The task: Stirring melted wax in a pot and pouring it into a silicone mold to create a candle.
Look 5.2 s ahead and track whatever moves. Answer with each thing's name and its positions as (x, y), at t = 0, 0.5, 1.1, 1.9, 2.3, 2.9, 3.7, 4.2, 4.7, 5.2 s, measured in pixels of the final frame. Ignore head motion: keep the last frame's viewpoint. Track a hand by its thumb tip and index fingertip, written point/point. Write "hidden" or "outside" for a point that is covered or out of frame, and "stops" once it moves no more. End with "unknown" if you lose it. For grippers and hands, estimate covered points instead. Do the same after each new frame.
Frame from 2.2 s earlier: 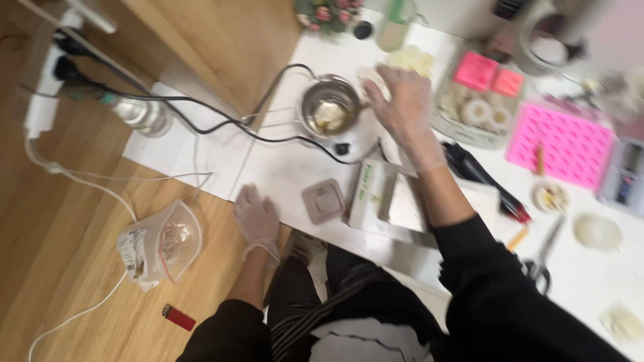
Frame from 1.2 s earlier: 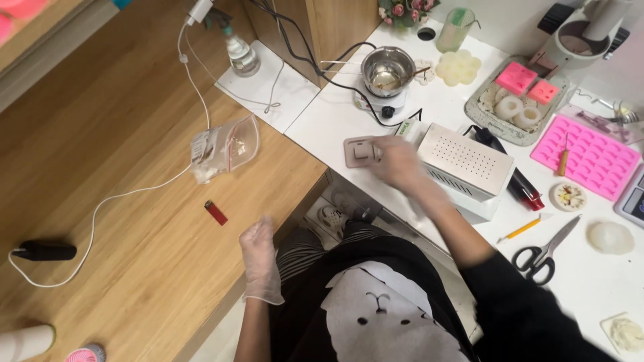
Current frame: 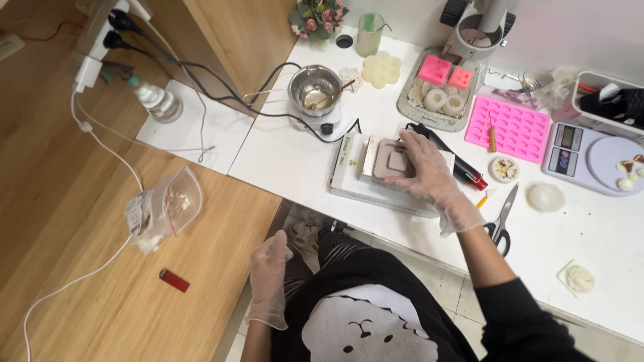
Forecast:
steel melting pot with wire handle: (315, 90) (315, 90) (315, 90) (320, 84) (329, 78) (358, 108) (353, 125) (354, 125) (353, 122) (353, 118)
long gold spoon: (333, 93) (333, 93) (333, 93) (333, 93) (348, 81) (376, 110) (383, 139) (382, 139) (382, 138) (385, 125)
left hand: (281, 232)/(287, 256) (301, 212)/(301, 238) (298, 163)/(288, 149) (285, 105)/(276, 101) (295, 100)/(281, 97) (321, 151)/(296, 149) (323, 169)/(301, 166) (324, 169)/(303, 161) (325, 158)/(305, 146) (318, 153)/(302, 143)
right hand: (385, 187)/(402, 133) (474, 113)/(483, 94) (479, 71)/(455, 76) (398, 176)/(417, 118) (411, 150)/(424, 121) (407, 84)/(404, 78) (412, 139)/(404, 133) (410, 144)/(404, 136) (410, 142)/(402, 134) (414, 130)/(408, 121)

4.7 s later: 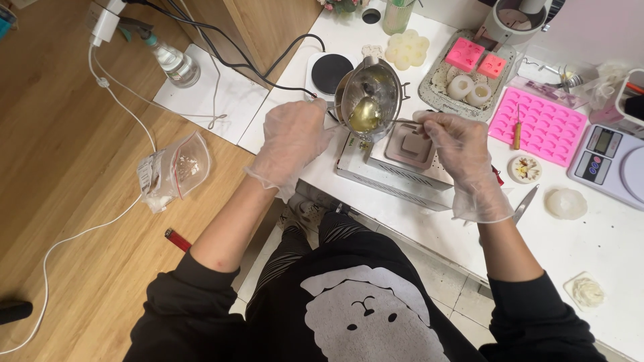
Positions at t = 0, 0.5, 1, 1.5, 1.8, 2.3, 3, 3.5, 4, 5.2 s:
steel melting pot with wire handle: (368, 99) (370, 94) (367, 99) (366, 102) (365, 103) (366, 99) (368, 99) (366, 101) (370, 97) (363, 134)
long gold spoon: (396, 120) (401, 107) (399, 103) (398, 97) (399, 108) (397, 113) (399, 91) (397, 100) (402, 88) (393, 112)
left hand: (336, 133)/(316, 118) (329, 126)/(314, 115) (316, 116)/(310, 109) (311, 113)/(309, 106) (313, 112)/(310, 104) (315, 108)/(308, 101) (314, 109)/(306, 101) (316, 106)/(314, 96) (314, 107)/(309, 100) (317, 128)/(305, 121)
right hand: (425, 125)/(418, 116) (430, 112)/(425, 103) (425, 108)/(418, 101) (425, 101)/(418, 93) (425, 108)/(418, 106) (423, 112)/(417, 109) (426, 95)/(422, 88) (427, 98)/(425, 93) (429, 93)/(423, 86) (417, 106)/(406, 96)

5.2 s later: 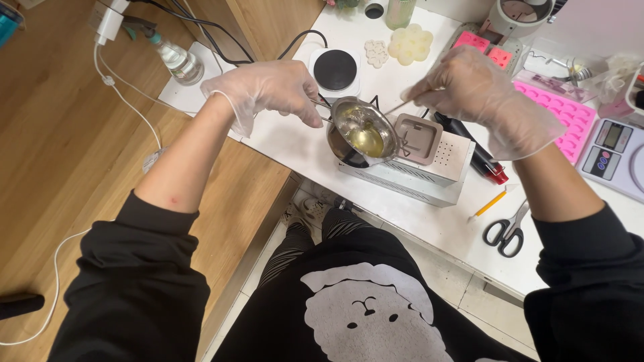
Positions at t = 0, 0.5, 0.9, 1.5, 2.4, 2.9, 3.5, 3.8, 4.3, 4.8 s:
steel melting pot with wire handle: (362, 132) (362, 129) (366, 117) (380, 87) (374, 87) (379, 90) (390, 90) (390, 97) (393, 103) (394, 104)
long gold spoon: (394, 109) (383, 98) (402, 107) (409, 111) (385, 131) (393, 132) (429, 113) (429, 119) stops
left hand: (317, 126)/(305, 119) (314, 124)/(301, 116) (316, 124)/(304, 113) (333, 131)/(317, 127) (343, 140)/(327, 136) (349, 147)/(333, 144) (360, 145)/(340, 144) (359, 147)/(346, 141) (354, 151)/(347, 136) (356, 153)/(349, 140)
right hand: (419, 102)/(407, 93) (410, 98)/(398, 85) (431, 98)/(419, 91) (435, 119)/(431, 119) (402, 150)/(408, 151) (412, 146)/(411, 141) (458, 119)/(454, 117) (457, 124)/(453, 123) (458, 130)/(454, 126) (456, 133)/(452, 127)

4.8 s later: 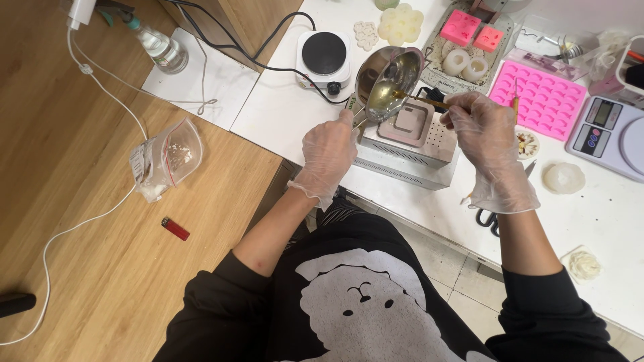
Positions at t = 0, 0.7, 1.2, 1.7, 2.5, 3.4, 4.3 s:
right hand: (452, 109)/(448, 104) (451, 110)/(446, 105) (453, 110)/(448, 106) (451, 110)/(446, 106) (452, 108)/(447, 103) (454, 100)/(450, 96) (477, 102)/(472, 99)

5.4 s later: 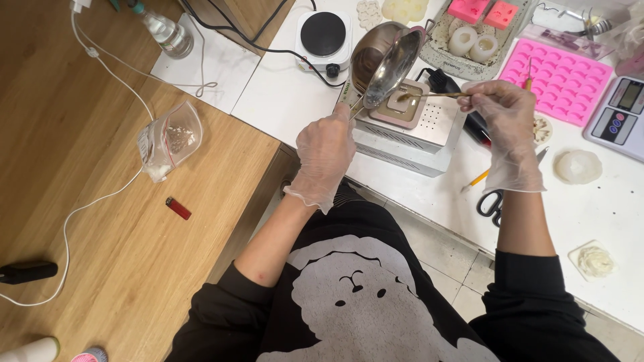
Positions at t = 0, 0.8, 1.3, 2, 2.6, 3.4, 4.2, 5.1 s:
long gold spoon: (438, 95) (438, 77) (438, 74) (446, 72) (447, 74) (423, 65) (431, 65) (432, 68)
left hand: (352, 122)/(342, 122) (353, 125)/(346, 124) (353, 123)/(348, 124) (352, 124)/(349, 124) (352, 124)/(349, 125) (354, 125)/(348, 129) stops
right hand: (475, 93)/(470, 88) (478, 83)/(474, 77) (478, 81)/(476, 76) (488, 84)/(485, 77) (489, 85)/(487, 78) (450, 66)/(443, 62) (458, 65)/(451, 64) (459, 69)/(454, 66)

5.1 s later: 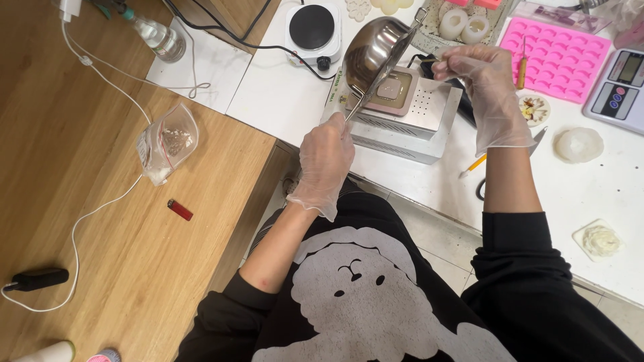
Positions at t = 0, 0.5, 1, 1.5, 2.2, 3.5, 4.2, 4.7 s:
long gold spoon: (423, 59) (424, 60) (426, 62) (434, 70) (420, 90) (420, 89) (430, 89) (427, 92)
right hand: (450, 59)/(445, 56) (453, 60)/(445, 55) (452, 62)/(446, 57) (483, 67)/(475, 62) (455, 98)/(450, 92) (451, 97)/(445, 89) (467, 99)/(463, 90) (464, 101)/(459, 92)

